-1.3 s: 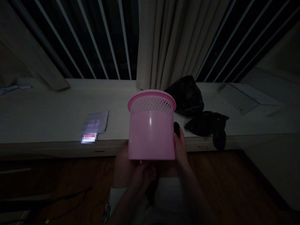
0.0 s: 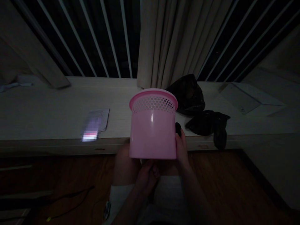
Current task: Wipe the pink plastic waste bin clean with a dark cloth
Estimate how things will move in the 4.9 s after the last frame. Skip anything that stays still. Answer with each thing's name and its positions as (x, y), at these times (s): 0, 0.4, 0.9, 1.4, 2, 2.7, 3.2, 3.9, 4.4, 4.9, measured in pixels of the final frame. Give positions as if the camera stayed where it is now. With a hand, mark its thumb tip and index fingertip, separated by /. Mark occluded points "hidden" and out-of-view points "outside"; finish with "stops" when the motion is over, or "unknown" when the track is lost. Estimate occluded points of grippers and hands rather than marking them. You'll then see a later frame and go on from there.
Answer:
left hand: (154, 158)/(152, 165) (153, 160)/(153, 165) (156, 158)/(158, 165) (153, 157)/(164, 168) (154, 159)/(168, 170) (153, 158)/(151, 165) stops

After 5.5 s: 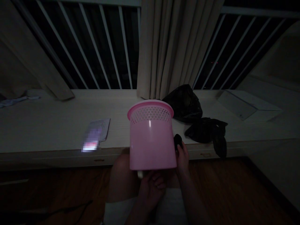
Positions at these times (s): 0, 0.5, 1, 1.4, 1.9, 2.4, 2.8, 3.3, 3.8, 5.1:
pink plastic waste bin: (152, 135) (153, 136) (153, 136) (154, 135) (155, 134) (157, 131) (160, 130) (154, 131) (146, 131) (149, 131)
dark cloth: (178, 141) (179, 141) (181, 141) (182, 142) (182, 142) (184, 143) (186, 142) (185, 144) (174, 140) (175, 146)
left hand: (154, 170)/(152, 176) (156, 170)/(153, 176) (156, 170)/(156, 174) (158, 169)/(158, 173) (158, 166)/(157, 172) (157, 163)/(157, 168) (158, 160)/(160, 165) (151, 172)/(150, 175) (134, 164)/(125, 151) (149, 173)/(151, 166)
right hand: (178, 145)/(178, 139) (180, 144)/(181, 139) (182, 144)/(182, 140) (183, 145)/(184, 140) (183, 145)/(183, 140) (185, 145)/(185, 141) (188, 144)/(187, 140) (188, 144)/(187, 140) (176, 141)/(174, 137) (177, 146)/(176, 142)

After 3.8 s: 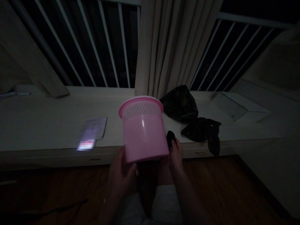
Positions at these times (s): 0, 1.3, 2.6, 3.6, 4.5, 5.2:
pink plastic waste bin: (144, 130) (146, 130) (144, 134) (151, 140) (153, 142) hidden
dark cloth: (171, 138) (172, 144) (172, 146) (165, 124) (156, 126) (150, 152)
left hand: (132, 162)/(122, 149) (147, 170)/(149, 163) (151, 172)/(148, 165) (153, 175)/(153, 180) (155, 178)/(155, 182) unknown
right hand: (172, 140)/(171, 136) (174, 145)/(172, 140) (175, 145)/(173, 142) (166, 128)/(164, 124) (153, 116)/(154, 118) (147, 144)/(150, 150)

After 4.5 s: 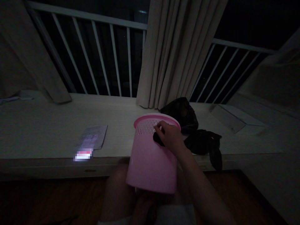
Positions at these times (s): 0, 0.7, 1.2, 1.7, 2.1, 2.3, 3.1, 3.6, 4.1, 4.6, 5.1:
dark cloth: (159, 137) (152, 165) (153, 183) (161, 175) (160, 165) (156, 170) (160, 148) (161, 143) (163, 143) stops
right hand: (156, 127)/(157, 129) (149, 157)/(152, 163) (146, 185)/(150, 182) (167, 170)/(165, 166) (168, 160)/(171, 164) (155, 166)/(157, 170) (165, 146)/(159, 143) (165, 143)/(161, 141) (170, 147)/(160, 139) (171, 145)/(159, 137) (164, 147)/(161, 142)

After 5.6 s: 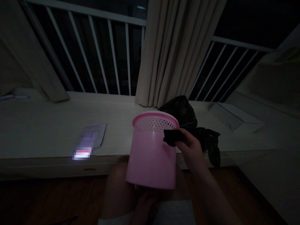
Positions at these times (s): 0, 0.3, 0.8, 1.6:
dark cloth: (173, 137) (176, 137) (177, 142) (170, 138)
right hand: (175, 140)/(173, 134) (178, 136)/(175, 130) (180, 142)/(180, 136) (170, 138)/(166, 135)

